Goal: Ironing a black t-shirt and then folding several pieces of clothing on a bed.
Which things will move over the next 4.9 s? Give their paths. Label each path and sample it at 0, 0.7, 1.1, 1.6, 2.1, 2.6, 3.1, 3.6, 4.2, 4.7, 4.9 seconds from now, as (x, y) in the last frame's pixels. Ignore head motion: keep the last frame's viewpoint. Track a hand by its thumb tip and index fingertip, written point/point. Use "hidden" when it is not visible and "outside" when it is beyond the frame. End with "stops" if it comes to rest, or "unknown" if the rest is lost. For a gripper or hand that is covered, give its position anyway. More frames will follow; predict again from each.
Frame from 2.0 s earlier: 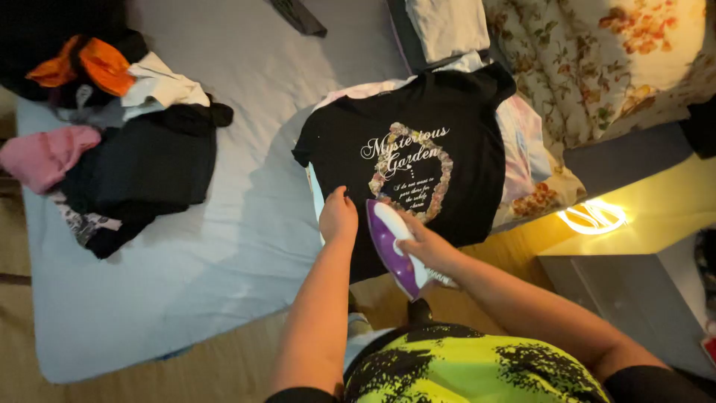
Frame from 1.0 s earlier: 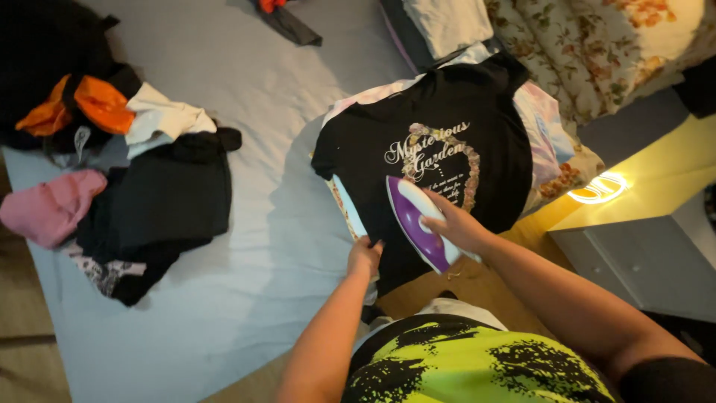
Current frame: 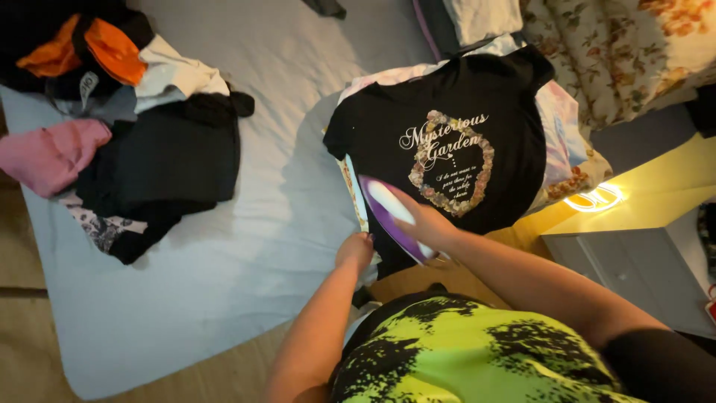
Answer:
purple and white iron: (397, 218) (474, 191) (506, 196) (511, 175) (509, 196) (518, 173) (498, 178) (486, 183) (500, 133) (486, 118) (490, 115)
black printed t-shirt: (444, 159) (427, 173) stops
left hand: (371, 236)/(368, 241) (425, 211)/(412, 185) (463, 209)/(446, 179) (461, 217)/(445, 184) (460, 217)/(445, 183) (458, 217)/(443, 184) (440, 223)/(437, 191) (437, 192)/(436, 179) (445, 117)/(434, 119) (435, 119)/(430, 115) (430, 147)/(427, 127)
right hand: (395, 225)/(392, 187) (476, 202)/(477, 163) (511, 204)/(506, 169) (516, 188)/(512, 153) (510, 208)/(507, 174) (514, 188)/(514, 147) (497, 201)/(520, 157) (493, 198)/(500, 157) (494, 153)/(486, 117) (489, 125)/(485, 94) (478, 121)/(489, 85)

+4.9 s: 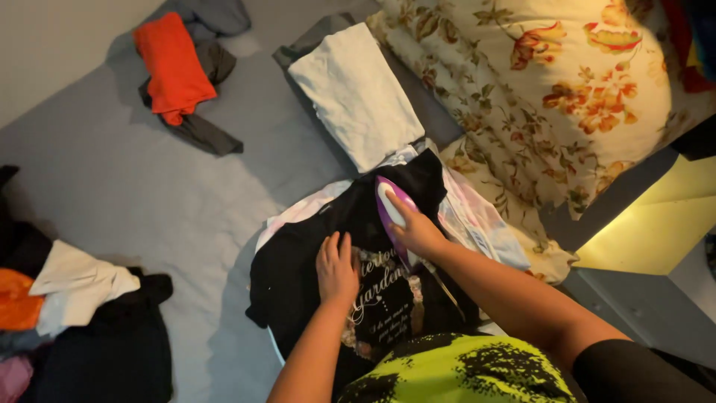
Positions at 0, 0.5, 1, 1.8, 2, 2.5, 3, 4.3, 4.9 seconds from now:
purple and white iron: (399, 218) (415, 242) (438, 317) (407, 338) (401, 301) (384, 279) (359, 278) (288, 310) (309, 346)
black printed t-shirt: (364, 280) (364, 280) (364, 280) (364, 280) (364, 280) (364, 280) (364, 280) (378, 272) (359, 281)
left hand: (355, 258)/(346, 237) (353, 307)/(340, 281) (356, 336)/(338, 308) (366, 349)/(357, 322) (362, 334)/(356, 312) (347, 320)/(328, 288) (339, 303)/(314, 278) (264, 302)/(265, 302) (251, 315)/(241, 306)
right hand: (390, 227)/(389, 189) (410, 238)/(423, 203) (440, 321)/(434, 280) (407, 339)/(388, 302) (398, 310)/(390, 264) (367, 281)/(368, 241) (353, 277)/(336, 245) (266, 309)/(265, 275) (307, 355)/(287, 316)

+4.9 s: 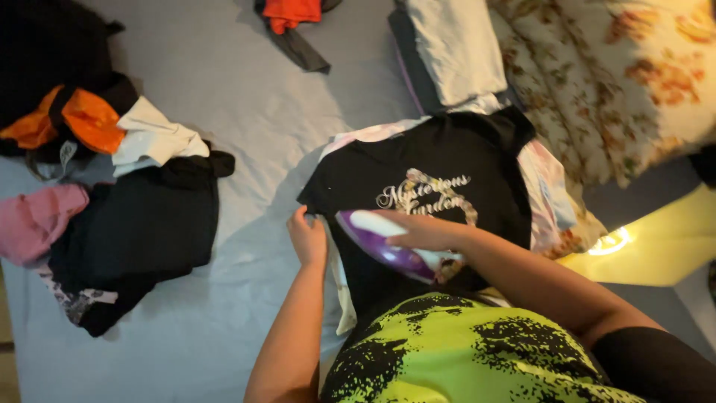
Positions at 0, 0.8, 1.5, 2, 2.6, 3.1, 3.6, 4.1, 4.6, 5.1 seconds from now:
purple and white iron: (387, 242) (635, 253) (623, 215) (645, 185) stops
black printed t-shirt: (425, 209) (425, 209) (425, 209) (425, 209) (421, 199) (425, 194) (426, 194) (380, 198) (455, 281) (485, 273)
left hand: (315, 219)/(306, 209) (645, 253)/(636, 227) (639, 221)/(630, 191) (632, 226)/(640, 200) (457, 240)/(460, 227) (454, 247)/(460, 235) (486, 263)/(491, 248) (471, 242)/(477, 232) (458, 223)/(471, 224) (471, 243)/(487, 243)
right hand: (389, 244)/(372, 211) (641, 296)/(644, 265) (615, 238)/(622, 225) (655, 247)/(658, 230) (497, 259)/(508, 265) (504, 239)/(508, 240) (498, 220)/(488, 219) (551, 202)/(534, 200) (483, 220)/(458, 219) (530, 224)/(515, 220)

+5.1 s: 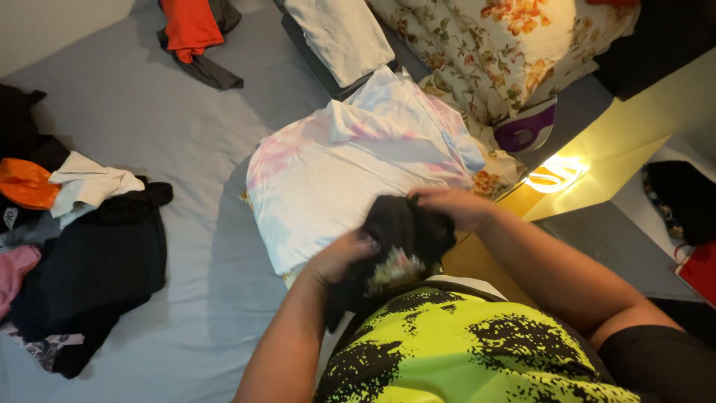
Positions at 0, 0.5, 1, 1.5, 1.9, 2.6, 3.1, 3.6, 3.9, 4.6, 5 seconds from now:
black printed t-shirt: (394, 252) (404, 256) (421, 244) (418, 242) (411, 240) (436, 313) (366, 218) (357, 209) (357, 209) (373, 210) (377, 206)
left hand: (363, 230)/(389, 225) (399, 248)/(403, 224) (412, 232)/(408, 213) (416, 230)/(411, 207) (414, 234)/(418, 202) (354, 400)/(364, 371) (275, 209)/(245, 193) (335, 240)/(315, 230) (339, 244)/(323, 232) (284, 220)/(286, 228) (278, 197)/(269, 197)
right hand: (421, 198)/(411, 197) (379, 194)/(364, 188) (424, 124)/(421, 109) (418, 110)/(407, 100) (419, 162)/(396, 174) (523, 222)/(486, 202) (411, 136)/(422, 97) (416, 203)/(406, 178) (383, 250)/(368, 233) (350, 256)/(343, 250) (349, 208)/(338, 189)

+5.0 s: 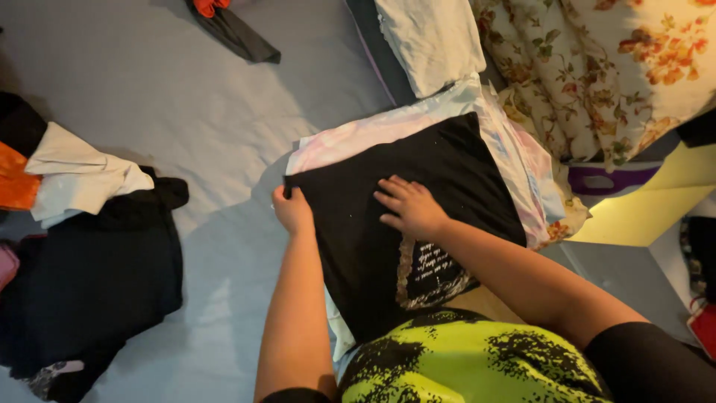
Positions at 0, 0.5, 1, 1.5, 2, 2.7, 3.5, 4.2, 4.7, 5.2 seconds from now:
purple and white iron: (611, 179) (611, 179) (611, 179) (611, 179) (623, 191) (470, 270) (465, 248) (463, 197) (486, 199) (495, 227)
black printed t-shirt: (408, 218) (404, 245) stops
left hand: (295, 186)/(284, 185) (404, 224)/(386, 194) (466, 272)/(461, 235) (572, 251)/(579, 235) (638, 193)/(637, 172) (411, 218)/(387, 204) (449, 265)/(425, 231) (459, 254)/(432, 224) (457, 253)/(433, 221) (439, 251)/(420, 223)
right hand: (384, 225)/(374, 199) (446, 163)/(446, 142) (442, 210)/(434, 180) (586, 209)/(602, 183) (596, 214)/(606, 197) (482, 283)/(474, 238) (465, 250)/(453, 216) (461, 189)/(450, 154) (481, 190)/(477, 157) (506, 232)/(475, 194)

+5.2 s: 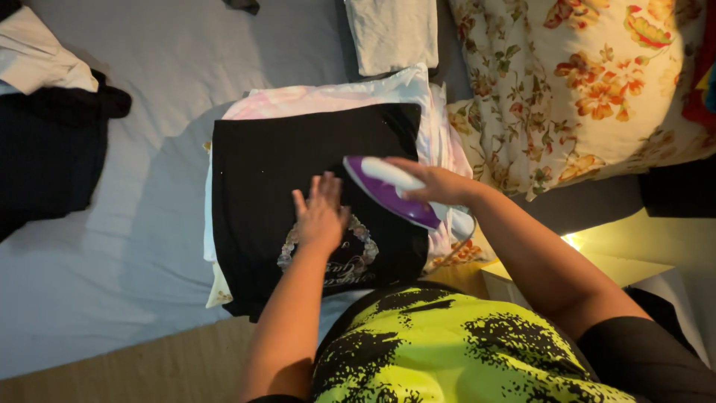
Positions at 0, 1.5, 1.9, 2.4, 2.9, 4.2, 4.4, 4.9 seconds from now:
purple and white iron: (395, 191) (317, 193) (308, 169) (294, 222) (274, 236) (267, 202) (270, 195) (267, 181)
black printed t-shirt: (317, 201) (358, 210) (358, 207) (363, 207) (346, 208) (360, 197) stops
left hand: (350, 210)/(341, 179) (260, 167)/(255, 170) (265, 175)/(261, 178) (257, 208)/(257, 211) (253, 241)/(252, 238) (272, 179)/(269, 176) (271, 178)/(270, 178) (263, 187)/(267, 180)
right hand: (404, 199)/(388, 158) (315, 185)/(314, 166) (293, 154)/(297, 153) (287, 216)/(292, 190) (273, 239)/(280, 203) (269, 204)/(283, 170) (270, 196)/(283, 164) (263, 180)/(277, 148)

